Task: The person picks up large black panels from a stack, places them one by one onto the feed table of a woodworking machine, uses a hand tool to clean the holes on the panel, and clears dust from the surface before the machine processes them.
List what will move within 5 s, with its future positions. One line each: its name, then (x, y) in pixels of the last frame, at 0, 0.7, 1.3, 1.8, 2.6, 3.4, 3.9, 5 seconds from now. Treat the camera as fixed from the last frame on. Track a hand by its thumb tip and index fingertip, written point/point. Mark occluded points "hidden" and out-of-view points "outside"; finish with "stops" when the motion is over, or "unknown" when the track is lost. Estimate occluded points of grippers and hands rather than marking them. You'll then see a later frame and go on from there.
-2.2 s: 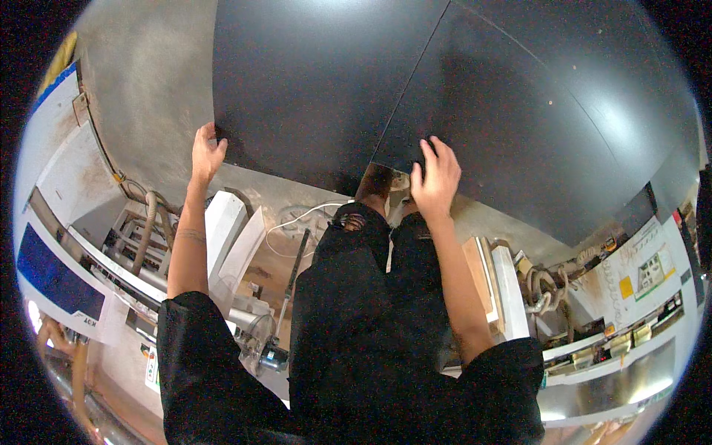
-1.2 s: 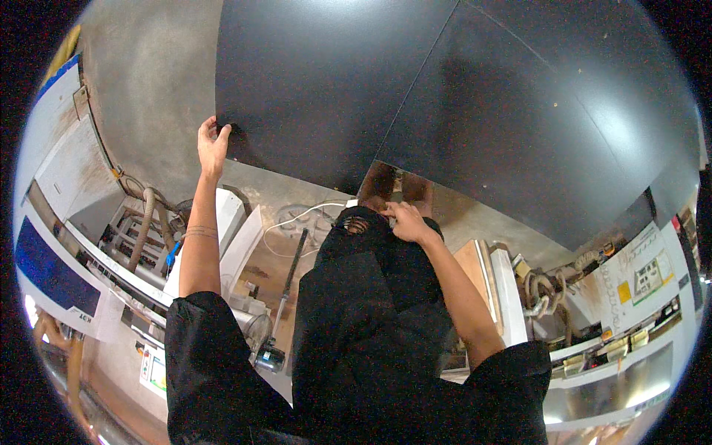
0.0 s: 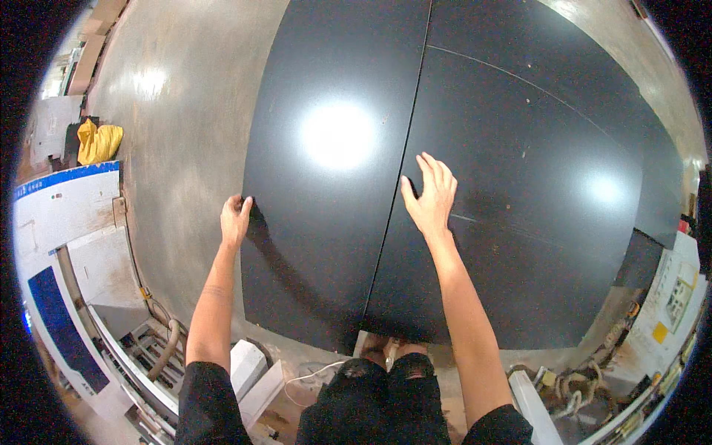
long black panel: (339, 117) (349, 172) (332, 192) (329, 142) (334, 146) (335, 155) (331, 219) (368, 49)
left hand: (250, 197)/(241, 196) (249, 163)/(239, 164) (249, 271)/(239, 264) (252, 264)/(243, 258) (250, 265)/(243, 260) (249, 257)/(241, 253) (247, 249)/(237, 244) (262, 110)/(251, 109)
right hand: (408, 182)/(420, 162) (395, 165)/(408, 147) (399, 278)/(404, 262) (358, 350)/(365, 318) (350, 353)/(360, 327) (354, 351)/(360, 325) (381, 327)/(387, 309) (394, 168)/(407, 147)

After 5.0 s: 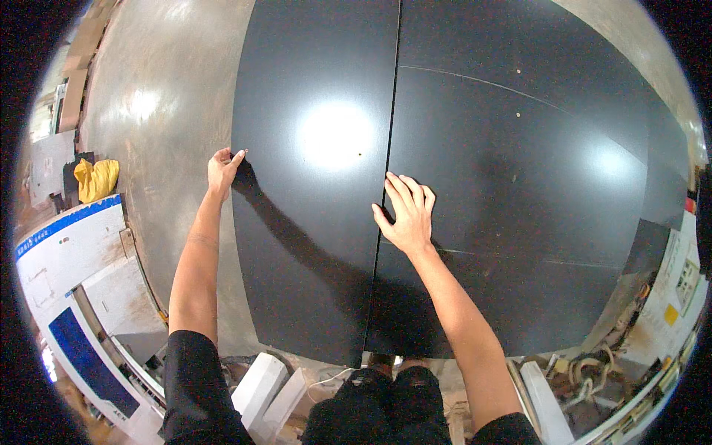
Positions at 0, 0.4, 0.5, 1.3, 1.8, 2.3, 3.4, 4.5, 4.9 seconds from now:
long black panel: (316, 122) (315, 100) (317, 102) (314, 271) (295, 244) (295, 244) (295, 244) hidden hidden
left hand: (243, 151)/(232, 148) (242, 156)/(234, 153) (242, 155)/(235, 153) (251, 225)/(233, 221) (285, 343)/(270, 334) (352, 383)/(350, 382) (438, 326)/(428, 330) (535, 378)/(535, 365) (571, 393)/(571, 388)
right hand: (379, 206)/(391, 182) (379, 205)/(390, 185) (379, 206)/(389, 186) (388, 196)/(396, 175) (442, 338)/(444, 324) (490, 376)/(494, 367) (499, 405)/(498, 398) (539, 418)/(540, 410) (571, 419)/(573, 413)

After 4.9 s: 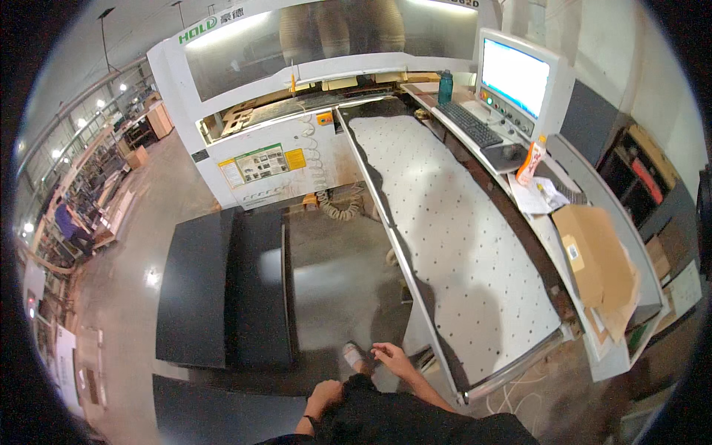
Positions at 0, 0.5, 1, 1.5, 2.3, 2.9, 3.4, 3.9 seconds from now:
left hand: (338, 392)/(334, 393) (329, 286)/(326, 285) (361, 200)/(365, 198) (376, 172)/(377, 170) (338, 140)/(340, 138) (356, 148)/(355, 151) (336, 159)/(335, 161) (352, 151)/(351, 154)
right hand: (377, 351)/(375, 344) (378, 243)/(374, 244) (355, 164)/(353, 162) (320, 180)/(319, 183) (350, 173)/(349, 176) (346, 169)/(345, 172) (345, 167)/(343, 169) (347, 178)/(344, 180)

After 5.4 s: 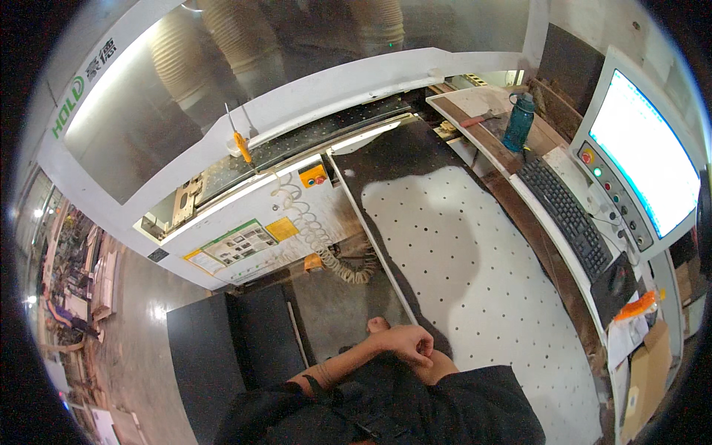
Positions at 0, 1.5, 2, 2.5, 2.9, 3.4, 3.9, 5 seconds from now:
left hand: (427, 364)/(423, 354) (425, 368)/(421, 351) (424, 361)/(427, 348) (425, 354)/(427, 345) (429, 361)/(420, 349) (425, 370)/(413, 353) (410, 372)/(404, 359) (438, 338)/(438, 335)
right hand: (412, 360)/(412, 352) (404, 360)/(406, 350) (402, 359)/(404, 349) (403, 359)/(401, 348) (402, 359)/(401, 351) (398, 361)/(397, 353) (392, 370)/(401, 365) (557, 425)/(559, 431)

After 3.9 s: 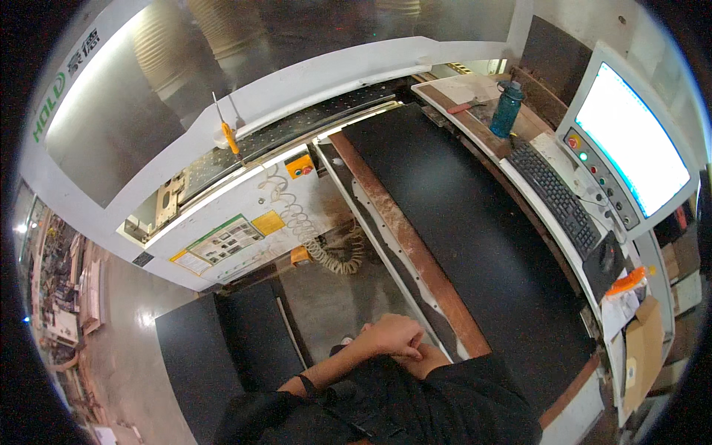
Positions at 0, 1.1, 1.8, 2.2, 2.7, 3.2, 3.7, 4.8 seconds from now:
long black panel: (478, 239) (478, 239) (494, 238) (489, 226) (507, 269) (481, 234) (471, 221) (398, 241)
worn brown wooden board: (417, 256) (417, 256) (409, 268) (406, 270) (424, 310) (439, 249) (427, 257) (485, 271)
left hand: (416, 357)/(408, 344) (440, 320)/(440, 318) (421, 284)/(415, 281) (391, 288)/(385, 284) (404, 277)/(403, 271) (423, 292)/(419, 276) (416, 281)/(412, 257) (328, 317)/(334, 317)
right hand: (397, 356)/(405, 351) (559, 397)/(562, 402) (562, 408)/(557, 423) (572, 397)/(568, 412) (563, 401)/(561, 410) (558, 377)/(554, 391) (534, 364)/(546, 368) (439, 383)/(447, 388)

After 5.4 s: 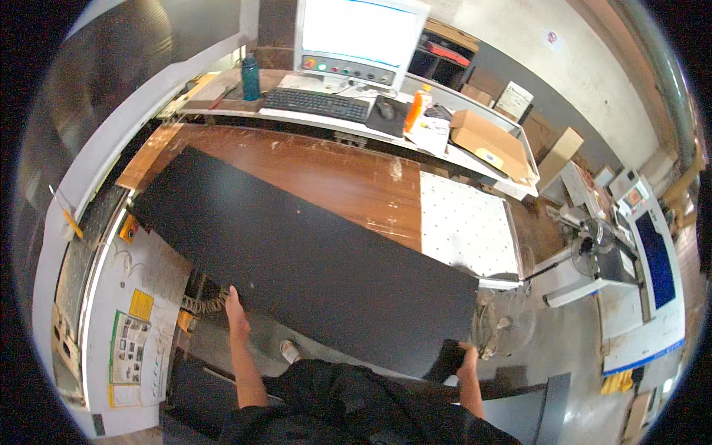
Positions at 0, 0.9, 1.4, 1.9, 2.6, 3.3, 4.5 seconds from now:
long black panel: (311, 267) (439, 327) (471, 310) (471, 288) (500, 237) stops
left hand: (231, 287)/(237, 290) (400, 338)/(395, 328) (437, 311)/(423, 314) (315, 338)/(309, 336) (250, 306)/(249, 311) (247, 311)/(249, 317) outside
right hand: (463, 339)/(458, 342) outside outside (462, 412)/(464, 419) (286, 241)/(287, 220) (257, 228)/(257, 207) (266, 399)/(257, 398)

